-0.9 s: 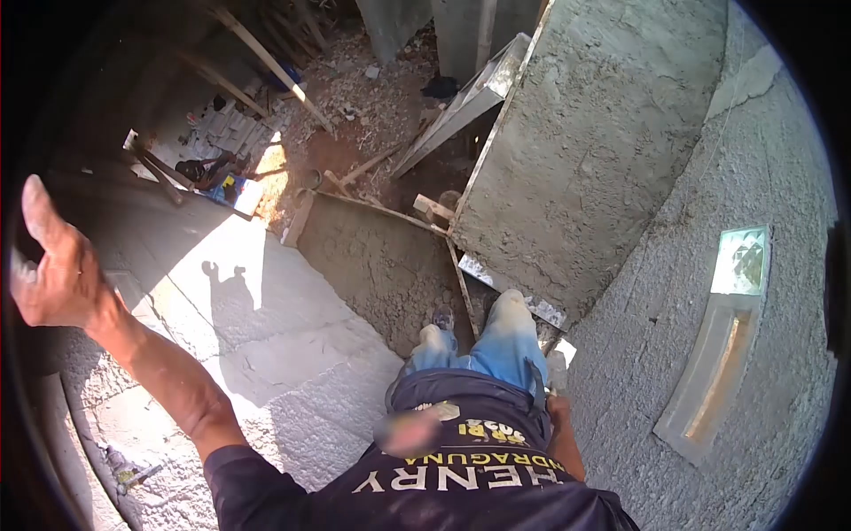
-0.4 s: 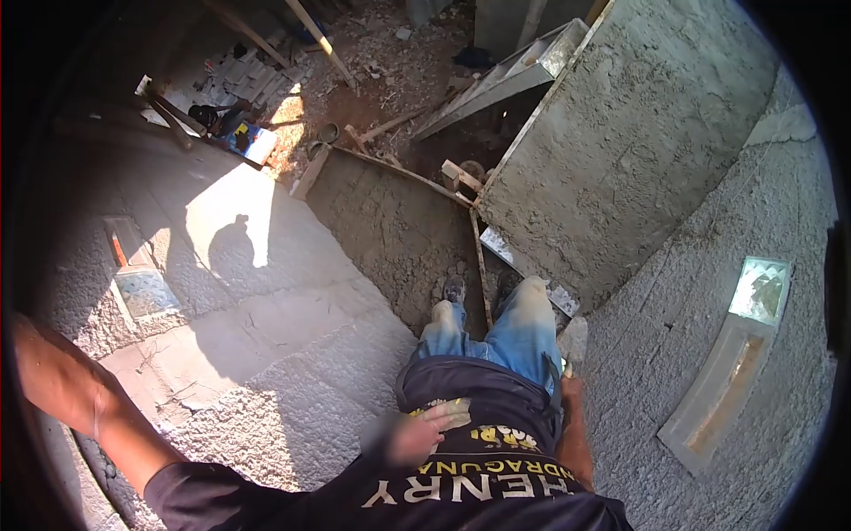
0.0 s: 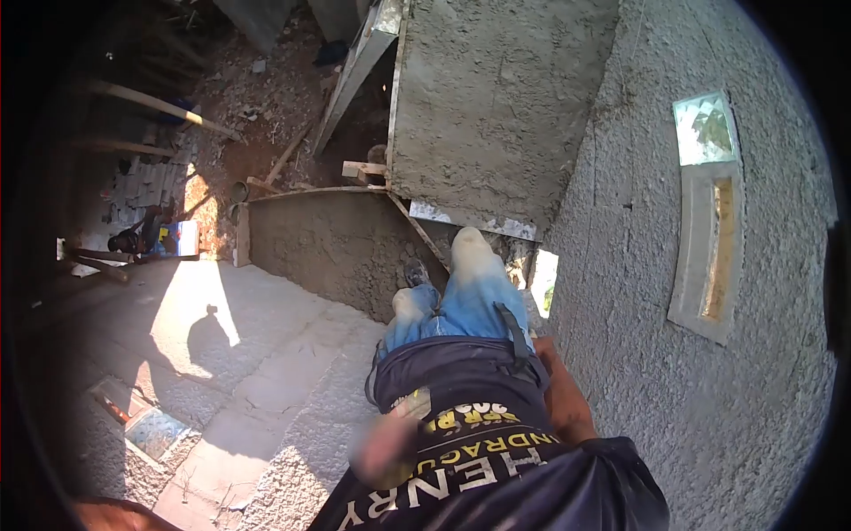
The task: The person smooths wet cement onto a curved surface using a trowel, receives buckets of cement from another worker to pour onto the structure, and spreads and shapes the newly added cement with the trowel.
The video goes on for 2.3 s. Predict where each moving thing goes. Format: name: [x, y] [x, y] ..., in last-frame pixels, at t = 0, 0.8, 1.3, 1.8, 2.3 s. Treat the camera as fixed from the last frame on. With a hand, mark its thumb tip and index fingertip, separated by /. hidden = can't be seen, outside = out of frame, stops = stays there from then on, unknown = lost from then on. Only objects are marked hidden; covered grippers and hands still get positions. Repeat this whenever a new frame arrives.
metal cement trowel: [535, 323] [537, 319] [529, 304] [531, 272] [504, 229]
right hand: [524, 339]/[530, 343] [525, 343]/[531, 351] [523, 322]/[528, 327] [534, 286]/[538, 288] [508, 239]/[515, 237]

